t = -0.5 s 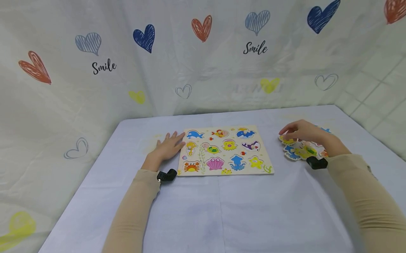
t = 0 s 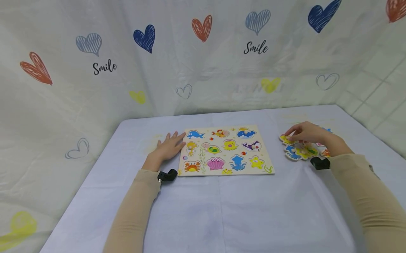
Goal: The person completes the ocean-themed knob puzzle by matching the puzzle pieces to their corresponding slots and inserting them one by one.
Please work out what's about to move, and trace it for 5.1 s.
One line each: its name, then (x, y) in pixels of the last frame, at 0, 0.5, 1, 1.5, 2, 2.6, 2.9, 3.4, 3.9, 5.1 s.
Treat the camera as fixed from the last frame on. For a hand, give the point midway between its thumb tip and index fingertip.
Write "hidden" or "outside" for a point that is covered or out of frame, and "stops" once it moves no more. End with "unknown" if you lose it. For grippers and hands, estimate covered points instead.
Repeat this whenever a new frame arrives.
yellow pufferfish puzzle piece: (287, 139) (287, 139) (288, 138) (282, 135) (269, 138) (252, 140) (245, 142) (238, 143) (232, 143) (230, 145)
right hand: (292, 139) (294, 139) (295, 137) (288, 135) (274, 138) (257, 140) (250, 142) (243, 143) (238, 143) (235, 145)

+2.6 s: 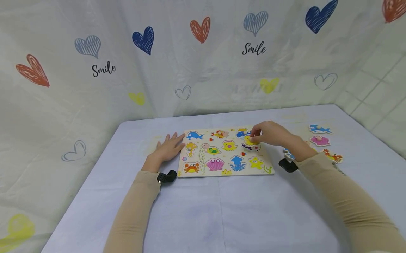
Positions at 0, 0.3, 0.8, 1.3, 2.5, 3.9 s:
yellow pufferfish puzzle piece: (251, 141) (244, 143) (237, 144) (232, 144) stops
right hand: (256, 141) (249, 142) (243, 143) (237, 144) (234, 145) (246, 147)

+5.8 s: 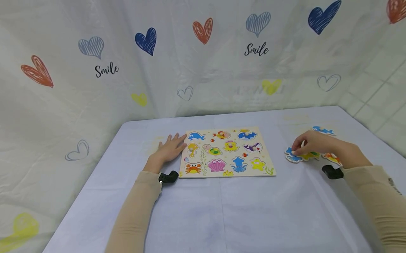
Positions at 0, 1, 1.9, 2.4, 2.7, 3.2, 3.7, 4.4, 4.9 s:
blue squid puzzle piece: (293, 155) (278, 146) (260, 150) (250, 158) (244, 161) (240, 163) stops
right hand: (298, 154) (285, 146) (265, 150) (256, 157) (251, 160) (246, 162) (244, 164) stops

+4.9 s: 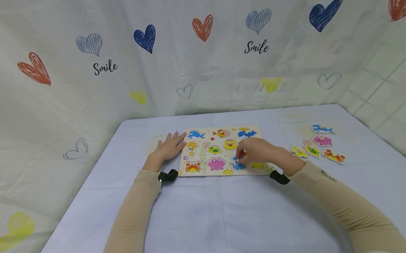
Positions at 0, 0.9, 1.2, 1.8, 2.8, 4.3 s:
yellow starfish puzzle piece: (299, 152) (299, 152) (299, 152) (299, 152) (300, 152) (268, 158)
right hand: (243, 163) (260, 150) (276, 145) (301, 149) (305, 152) (272, 159)

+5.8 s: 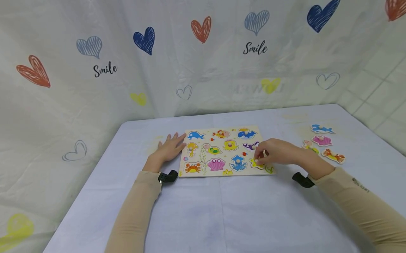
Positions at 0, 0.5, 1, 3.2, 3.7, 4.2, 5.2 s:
light blue whale puzzle piece: (322, 129) (322, 129) (322, 129) hidden hidden hidden (259, 121)

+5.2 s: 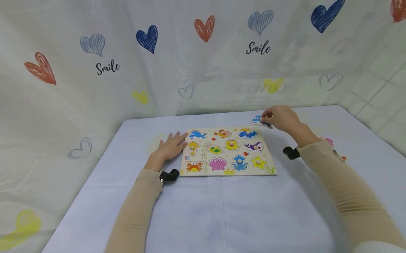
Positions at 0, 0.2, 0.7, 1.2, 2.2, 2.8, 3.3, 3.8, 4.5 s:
light blue whale puzzle piece: (262, 122) (252, 123) (231, 126) (213, 130) (197, 133) stops
right hand: (268, 121) (258, 122) (236, 125) (217, 129) (202, 131) (200, 133) (202, 132) (207, 128) (223, 127)

